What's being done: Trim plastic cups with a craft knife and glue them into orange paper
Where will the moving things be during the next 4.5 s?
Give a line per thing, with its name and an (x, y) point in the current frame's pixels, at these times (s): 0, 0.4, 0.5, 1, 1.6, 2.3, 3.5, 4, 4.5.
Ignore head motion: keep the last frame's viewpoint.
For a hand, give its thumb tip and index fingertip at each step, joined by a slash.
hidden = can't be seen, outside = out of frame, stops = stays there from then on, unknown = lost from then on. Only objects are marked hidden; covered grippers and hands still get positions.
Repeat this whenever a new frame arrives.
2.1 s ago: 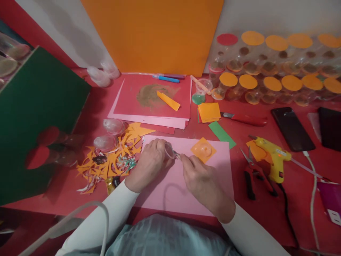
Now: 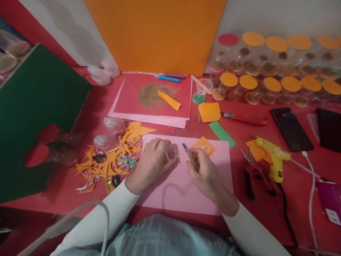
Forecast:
small clear plastic cup: (170, 153) (178, 164) (178, 164) (178, 165) (178, 162) (176, 164) (176, 167) (179, 159) (175, 165)
slim craft knife: (190, 154) (189, 157) (188, 157) (190, 158) (190, 159) (198, 165) (198, 169) (199, 161) (194, 165)
left hand: (172, 154)/(171, 148) (180, 166)/(182, 158) (181, 167)/(182, 159) (183, 171)/(181, 161) (183, 167)/(180, 159) (184, 183)/(182, 163) (183, 188)/(183, 169) (188, 175)/(181, 149) (183, 184)/(184, 164)
right hand: (191, 159)/(187, 156) (182, 162)/(190, 169) (182, 163)/(191, 170) (182, 161)/(189, 172) (183, 160)/(190, 171) (183, 168)/(196, 181) (184, 169)/(198, 182) (185, 163)/(194, 179) (179, 174)/(189, 187)

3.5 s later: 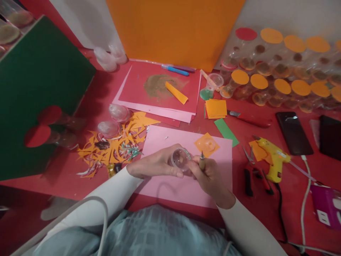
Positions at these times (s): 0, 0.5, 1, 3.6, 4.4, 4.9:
small clear plastic cup: (181, 159) (183, 152) (179, 157) hidden (170, 140) (171, 141)
slim craft knife: (202, 162) (204, 155) (198, 159) (155, 124) (188, 154) (184, 150)
left hand: (188, 178)/(186, 162) (192, 168)/(186, 142) (188, 175)/(188, 157) (179, 160)/(183, 159) (170, 145)/(172, 139) (169, 143)/(172, 137)
right hand: (188, 161)/(201, 175) (189, 156)/(197, 172) (182, 166)/(192, 179) (142, 133)/(143, 130) (192, 157)/(185, 151) (191, 156)/(182, 151)

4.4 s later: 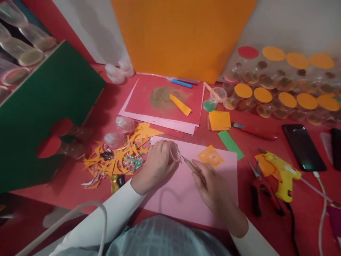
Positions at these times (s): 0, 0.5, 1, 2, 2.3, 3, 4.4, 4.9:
slim craft knife: (192, 167) (188, 163) (187, 162) (186, 159) (187, 163) stops
right hand: (197, 171)/(189, 164) (195, 170)/(187, 163) (195, 167)/(186, 162) (191, 163)/(181, 158) (193, 169)/(183, 163) (196, 170)/(186, 164) (196, 169)/(186, 163) (192, 171)/(184, 164)

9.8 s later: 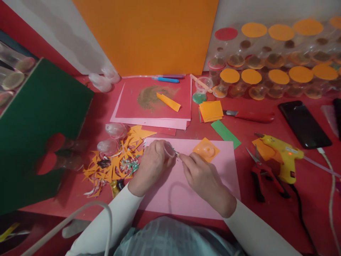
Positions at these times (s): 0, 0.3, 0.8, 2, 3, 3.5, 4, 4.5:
small clear plastic cup: (169, 150) (169, 150) (169, 150) (169, 151) (169, 151) (167, 149) (175, 158) (178, 160)
slim craft knife: (181, 156) (181, 156) (183, 160) (182, 161) (182, 164) (194, 156) (195, 166) (192, 171)
left hand: (170, 154)/(168, 149) (171, 154)/(168, 149) (169, 155)/(169, 149) (169, 154)/(169, 151) (168, 155)/(169, 151) (171, 154)/(167, 147) (183, 164)/(177, 156) (183, 169)/(178, 161)
right hand: (186, 163)/(179, 158) (187, 164)/(180, 158) (189, 166)/(182, 163) (189, 170)/(181, 163) (191, 171)/(183, 168) (195, 161)/(193, 160) (186, 164)/(185, 168) (189, 167)/(188, 174)

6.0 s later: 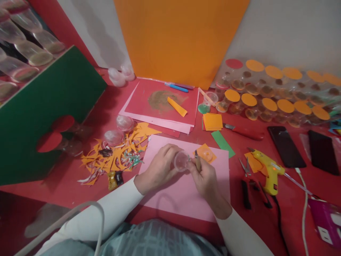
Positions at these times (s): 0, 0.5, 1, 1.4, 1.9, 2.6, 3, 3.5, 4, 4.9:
small clear plastic cup: (181, 161) (174, 153) (172, 150) stops
slim craft knife: (198, 161) (197, 160) (187, 159) (184, 158) (183, 157) stops
left hand: (185, 165)/(183, 156) (178, 156)/(174, 149) (172, 152)/(172, 151) stops
right hand: (188, 162)/(193, 172) (190, 163)/(188, 162) (193, 165)/(186, 157) (193, 164)/(184, 158) (193, 164)/(184, 158) (193, 163)/(184, 158) (193, 165)/(184, 158) (191, 165)/(183, 157) stops

